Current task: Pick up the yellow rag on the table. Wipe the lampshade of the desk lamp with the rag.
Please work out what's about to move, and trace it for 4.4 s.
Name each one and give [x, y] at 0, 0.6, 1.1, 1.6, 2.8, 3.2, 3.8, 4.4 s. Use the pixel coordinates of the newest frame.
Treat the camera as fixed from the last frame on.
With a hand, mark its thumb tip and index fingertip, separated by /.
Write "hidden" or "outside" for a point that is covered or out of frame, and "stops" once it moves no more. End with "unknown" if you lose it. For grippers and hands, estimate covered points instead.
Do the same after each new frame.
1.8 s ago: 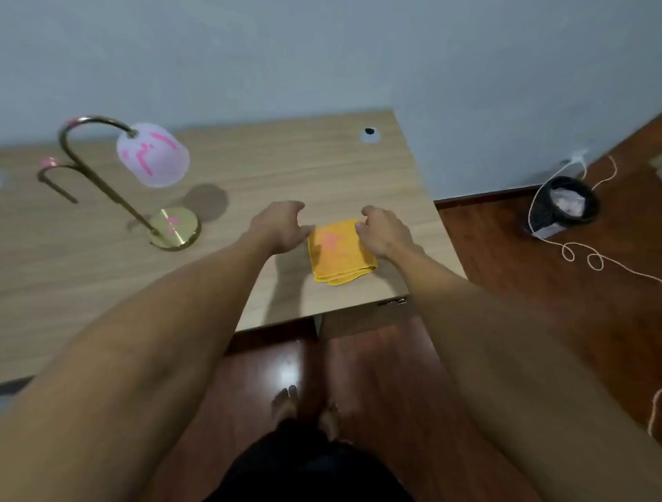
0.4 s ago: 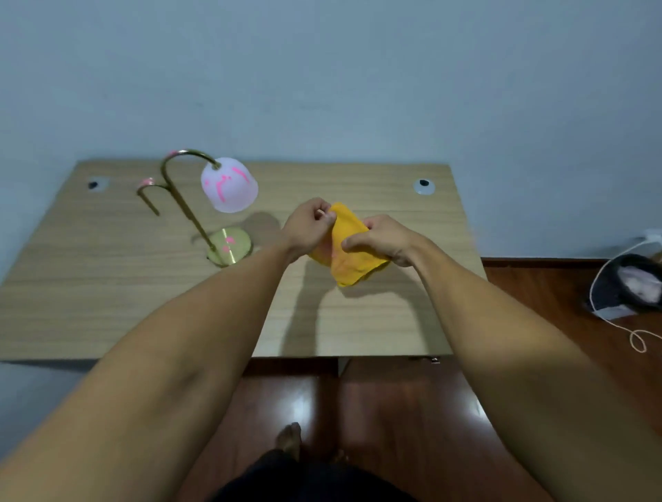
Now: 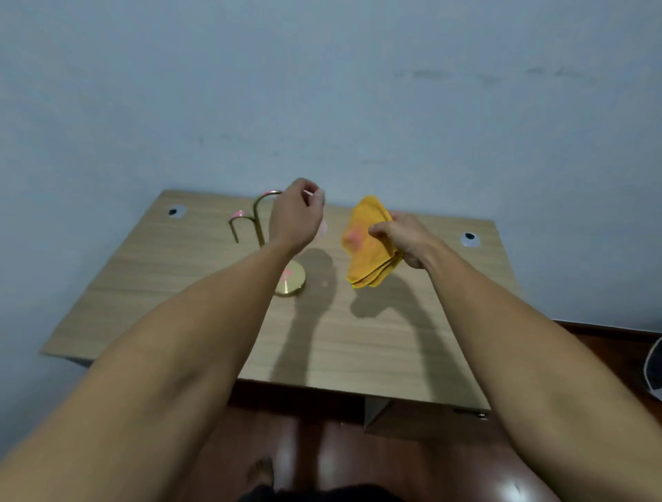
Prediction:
yellow rag: [368, 242] [291, 198] [308, 200] [315, 206] [317, 215] [312, 221] [296, 216] [295, 216]
left hand: [318, 193]/[319, 197] [254, 212]/[256, 216] [255, 213]/[253, 220] [258, 214]/[256, 221] stops
right hand: [369, 233]/[366, 227] [294, 209]/[299, 193] [314, 203]/[304, 205] [310, 214]/[316, 206] [313, 218]/[320, 213] [302, 226]/[320, 219] [274, 235]/[288, 213] [280, 242]/[284, 214]

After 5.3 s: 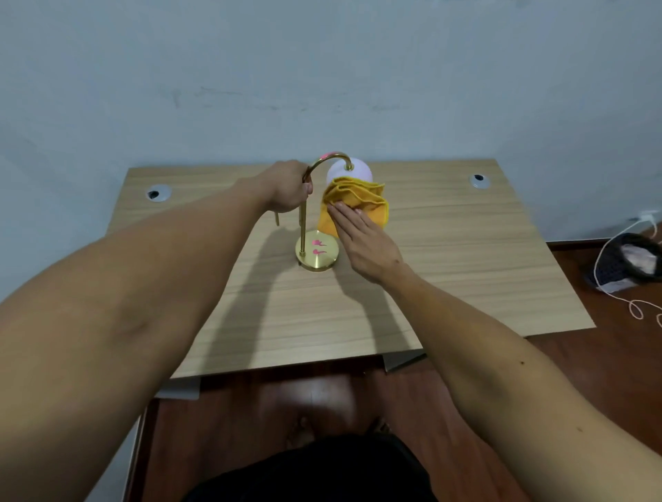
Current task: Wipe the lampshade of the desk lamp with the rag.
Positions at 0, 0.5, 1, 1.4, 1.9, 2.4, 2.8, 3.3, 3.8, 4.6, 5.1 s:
yellow rag: [356, 202] [373, 244] [361, 166] [374, 175] [371, 161] [361, 210] [369, 161] [365, 179] [358, 182] [362, 226] [369, 149]
right hand: [353, 239]/[337, 215] [384, 230]/[378, 234] [352, 177]/[359, 157] [353, 177]/[360, 155] [371, 171]/[358, 173] [367, 165]/[355, 169] [365, 173]/[359, 164] [327, 203]/[329, 173] [331, 210]/[325, 184] [371, 242]/[361, 224] [370, 160]/[359, 154]

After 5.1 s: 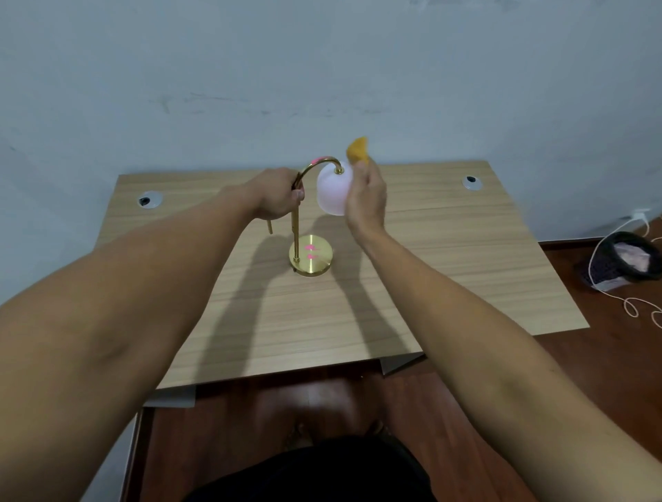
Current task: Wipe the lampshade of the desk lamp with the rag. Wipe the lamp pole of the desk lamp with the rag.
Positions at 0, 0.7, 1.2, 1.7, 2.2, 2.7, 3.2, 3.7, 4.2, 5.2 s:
yellow rag: [358, 154] [353, 220] [344, 136] [322, 153] [314, 151] [333, 169] [332, 175] [334, 171] [312, 221] [297, 222]
left hand: [296, 191]/[298, 197] [296, 190]/[299, 196] [289, 222]/[265, 199] [272, 223]/[271, 228] stops
right hand: [359, 165]/[348, 160] [366, 193]/[355, 195] [352, 139]/[332, 142] [321, 167]/[318, 146] [315, 163]/[308, 155] [305, 187]/[304, 160] [301, 190]/[300, 164] [306, 190]/[306, 161] [314, 235]/[300, 218] [313, 208]/[303, 209]

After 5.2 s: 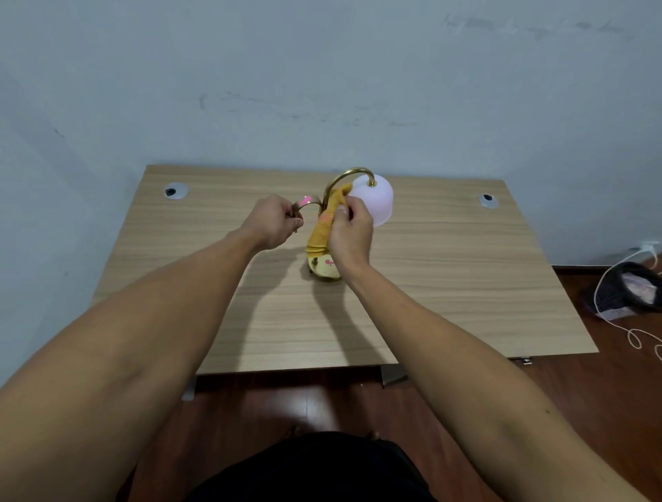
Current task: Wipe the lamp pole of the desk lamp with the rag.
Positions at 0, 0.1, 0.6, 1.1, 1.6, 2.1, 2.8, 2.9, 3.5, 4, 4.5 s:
yellow rag: [327, 223] [338, 216] [322, 217] [331, 243] [328, 239] [302, 197] [313, 219] [318, 223] [304, 215] [306, 218] [298, 214]
left hand: [297, 221]/[297, 227] [298, 222]/[298, 227] [298, 221]/[297, 228] [298, 222]/[298, 227] [300, 229]/[300, 226] [292, 233]/[300, 234] [302, 230]/[302, 229] [302, 231]/[302, 230] [299, 234]/[305, 230] [299, 234]/[305, 230] [291, 242]/[302, 234]
right hand: [344, 210]/[333, 211] [358, 200]/[348, 198] [333, 208]/[322, 200] [348, 229]/[339, 228] [360, 222]/[353, 218] [307, 219]/[299, 208] [313, 215]/[311, 215] [327, 212]/[320, 208] [319, 217]/[310, 210] [317, 214]/[312, 210] [315, 219]/[298, 207]

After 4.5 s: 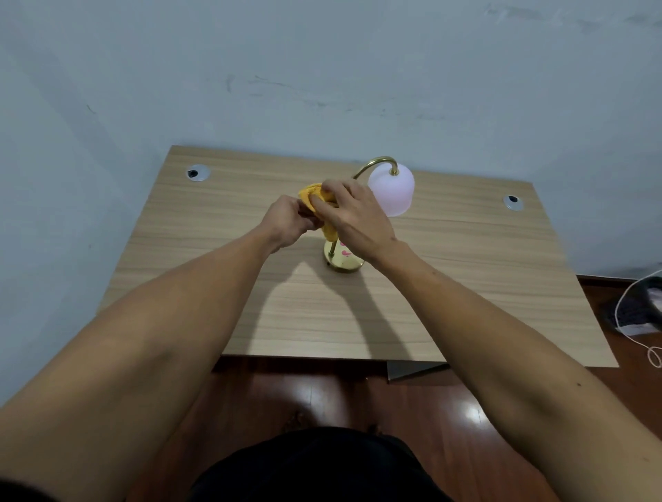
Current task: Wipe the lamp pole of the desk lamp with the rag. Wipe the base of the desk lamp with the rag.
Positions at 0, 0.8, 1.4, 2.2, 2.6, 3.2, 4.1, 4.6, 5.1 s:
yellow rag: [320, 203] [335, 204] [330, 198] [369, 266] [353, 255] [332, 232] [340, 246] [345, 237] [342, 233]
left hand: [310, 231]/[321, 223] [316, 226]/[320, 221] [318, 227]/[319, 221] [315, 212]/[311, 206] [325, 247]/[316, 235] [332, 239]/[332, 234] stops
right hand: [336, 209]/[320, 196] [344, 202]/[326, 197] [344, 203]/[331, 187] [393, 258]/[382, 250] [375, 241]/[368, 229] [339, 256]/[337, 236] [352, 256]/[344, 245] [357, 246]/[350, 240] [354, 243]/[349, 243]

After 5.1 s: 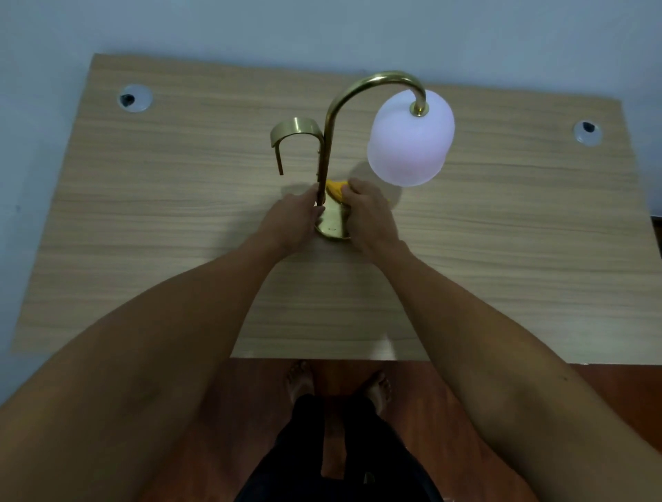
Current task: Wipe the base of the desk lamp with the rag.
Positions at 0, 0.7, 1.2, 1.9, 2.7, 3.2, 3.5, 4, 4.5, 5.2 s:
yellow rag: [337, 190] [332, 216] [356, 196] [354, 229] [355, 211] [320, 243] [372, 232] [328, 226] [327, 224] [355, 239]
right hand: [355, 206]/[348, 203] [344, 234]/[338, 218] [376, 212]/[357, 197] [314, 243]/[308, 234] [371, 223]/[358, 200] [316, 253]/[338, 229] [382, 225]/[386, 206] [319, 263]/[329, 226] [335, 237]/[329, 225] [348, 247]/[347, 249]

